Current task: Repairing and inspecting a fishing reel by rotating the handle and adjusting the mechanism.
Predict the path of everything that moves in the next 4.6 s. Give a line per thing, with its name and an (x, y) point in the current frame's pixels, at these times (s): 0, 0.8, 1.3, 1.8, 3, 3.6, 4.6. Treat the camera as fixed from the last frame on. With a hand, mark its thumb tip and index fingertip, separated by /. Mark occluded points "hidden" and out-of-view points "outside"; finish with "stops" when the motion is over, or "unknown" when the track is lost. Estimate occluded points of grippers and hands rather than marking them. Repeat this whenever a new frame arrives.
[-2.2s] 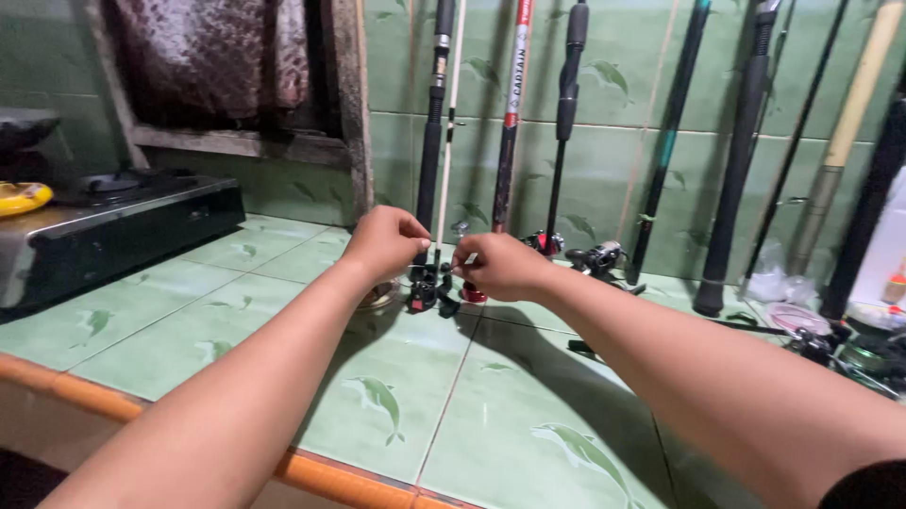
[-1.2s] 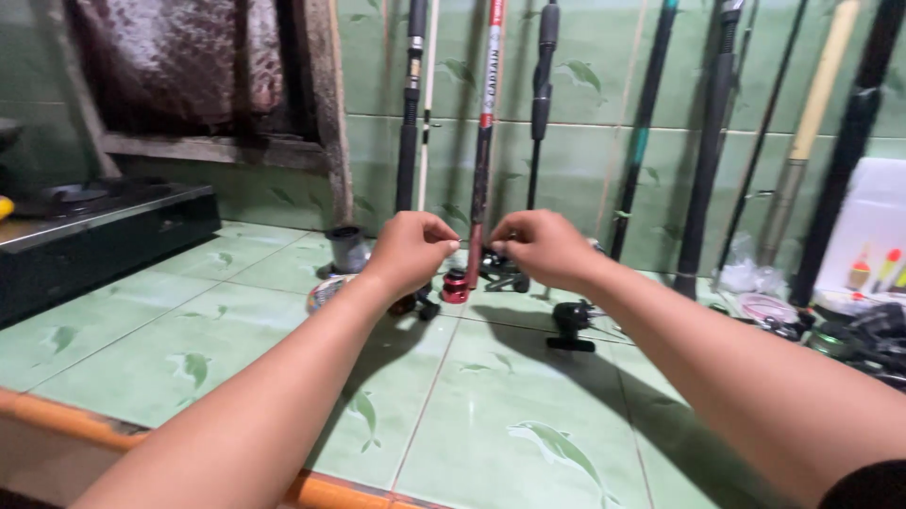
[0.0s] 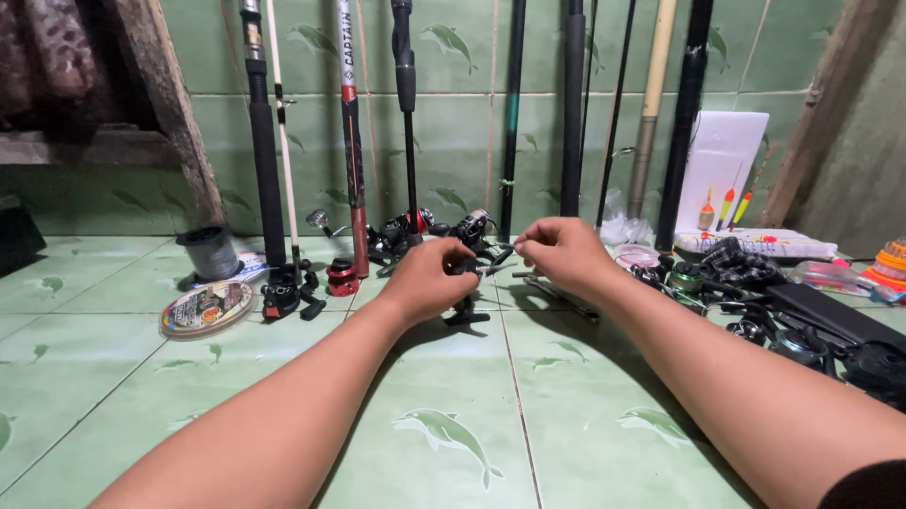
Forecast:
black spinning reel body: (462, 283) (448, 258) (448, 259) (445, 255) (448, 273) stops
left hand: (473, 275)/(476, 258) (454, 253)/(458, 229) (460, 257)/(464, 228) (474, 235)/(459, 222) (446, 233)/(449, 265) (455, 239)/(459, 269) (455, 240)/(459, 266)
right hand: (523, 249)/(517, 248) (500, 254)/(494, 248) (498, 258)/(496, 261) (502, 259)/(492, 272) (487, 281)/(490, 278) (491, 273)/(498, 284) (486, 276)/(490, 277)

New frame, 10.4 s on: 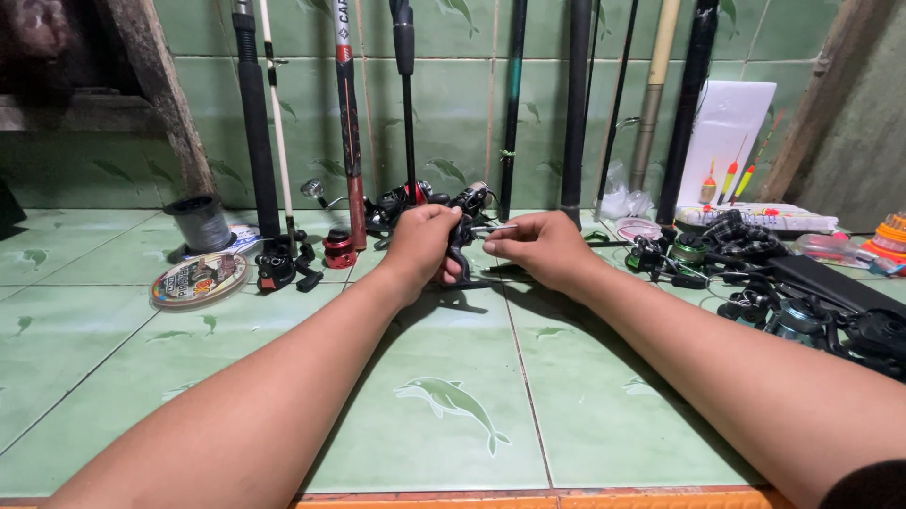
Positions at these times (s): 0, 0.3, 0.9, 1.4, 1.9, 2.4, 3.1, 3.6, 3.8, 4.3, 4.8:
black spinning reel body: (459, 242) (464, 240) (450, 253) (451, 273) stops
tiny metal washer: hidden (485, 231) (509, 236) (500, 234) (494, 221) (494, 217) (491, 217) (496, 217) (497, 215) hidden hidden
left hand: (458, 210)/(465, 222) (465, 208)/(472, 219) (447, 224)/(448, 236) (458, 221)/(461, 224) (485, 222)/(493, 211) (491, 218)/(494, 216) (486, 220)/(491, 219) (490, 218)/(493, 215) (487, 217)/(491, 212) (330, 170)/(331, 167) (249, 229)/(261, 230)
right hand: (484, 247)/(484, 240) (485, 242)/(486, 239) (513, 243)/(509, 237) (503, 238)/(499, 227) (496, 223)/(503, 210) (494, 227)/(500, 214) (497, 224)/(497, 214) (502, 222)/(500, 219) (504, 216)/(502, 218) (374, 194)/(368, 189) (294, 250)/(288, 253)

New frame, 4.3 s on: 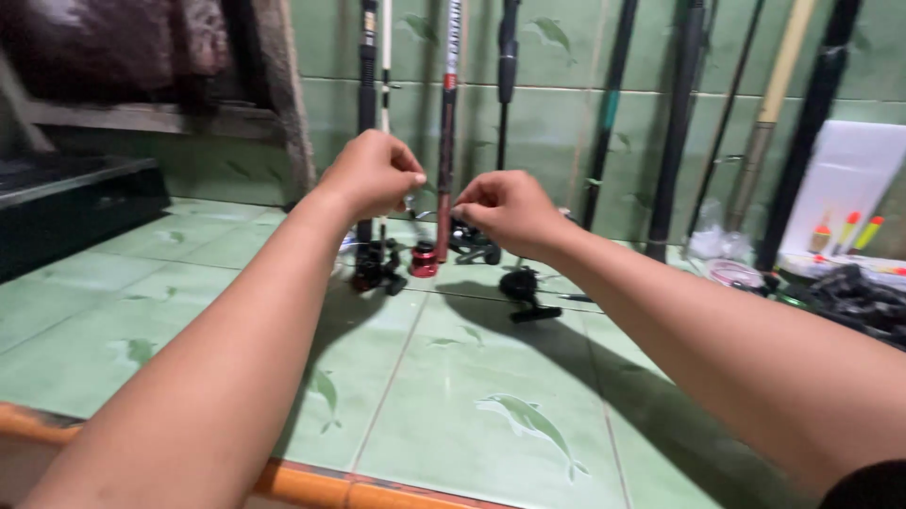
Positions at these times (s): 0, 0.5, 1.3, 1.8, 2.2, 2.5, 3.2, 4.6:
black spinning reel body: (521, 288) (521, 288) (521, 288) (531, 301) (546, 286) (547, 285) (542, 283) (538, 304)
small silver reel bearing assembly: hidden hidden hidden hidden (558, 276) (560, 275) (568, 274) (578, 259)
left hand: (423, 188)/(423, 184) (344, 234)/(353, 235) (481, 244)/(487, 245) (539, 295)/(536, 289) (552, 284)/(551, 257) (545, 280)/(555, 250) (546, 278)/(544, 249) (569, 263)/(566, 256)
right hand: (460, 213)/(454, 207) (381, 257)/(374, 259) (550, 212)/(546, 205) (566, 285)/(561, 278) (568, 279)/(564, 274) (572, 277)/(569, 273) (580, 276)/(575, 271) (586, 264)/(584, 252)

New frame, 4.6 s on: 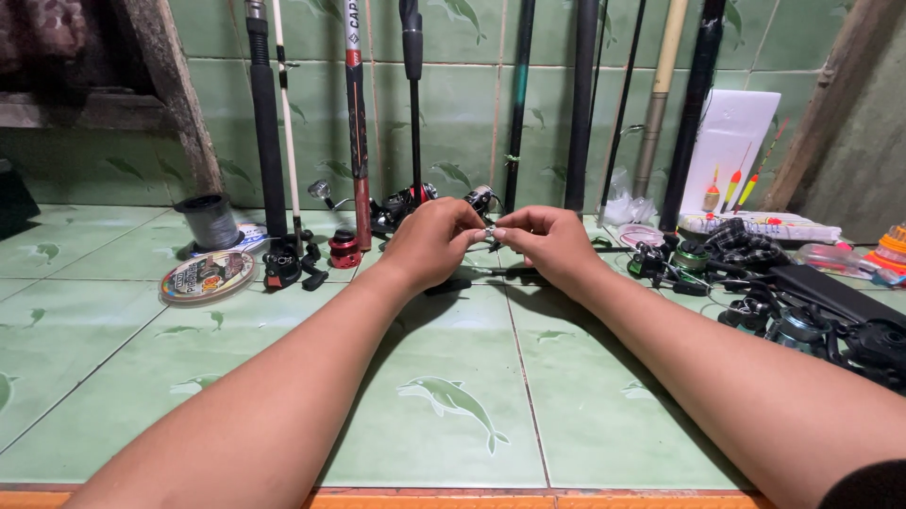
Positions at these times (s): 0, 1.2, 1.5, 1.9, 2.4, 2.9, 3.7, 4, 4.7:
left hand: (483, 237)/(480, 231) (472, 261)/(472, 257) (480, 233)/(482, 233) (488, 223)/(492, 227) (485, 220)/(490, 224) stops

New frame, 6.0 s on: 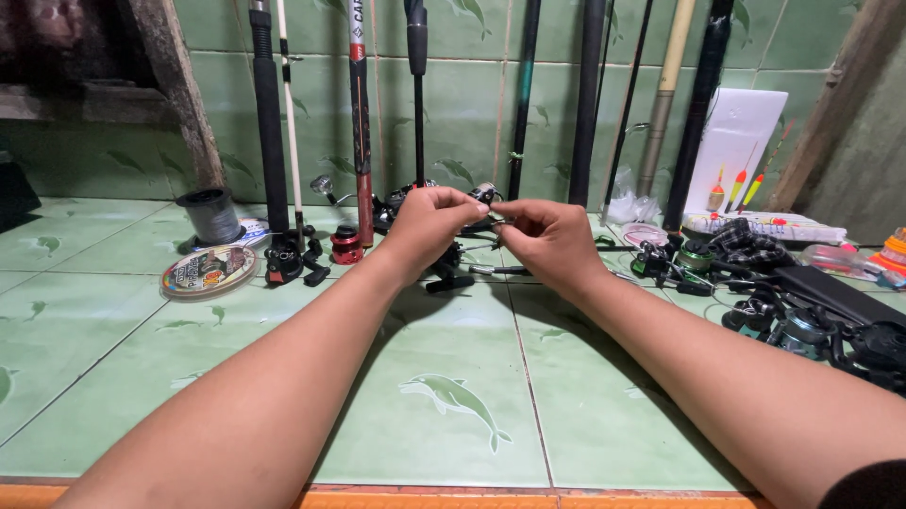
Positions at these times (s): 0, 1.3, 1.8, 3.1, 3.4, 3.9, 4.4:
small silver reel bearing assembly: (495, 216) (500, 218) (507, 221) (357, 214) hidden hidden hidden
left hand: (486, 210)/(486, 206) (489, 212)/(491, 214) (496, 219)/(497, 219) (308, 208)/(313, 212) (249, 230)/(257, 232) (242, 242)/(253, 239) (241, 232)/(251, 242)
right hand: (506, 228)/(495, 203) (503, 225)/(501, 208) (506, 230)/(506, 209) (369, 219)/(362, 209) (293, 237)/(283, 235) (263, 237)/(259, 234) (263, 225)/(257, 224)

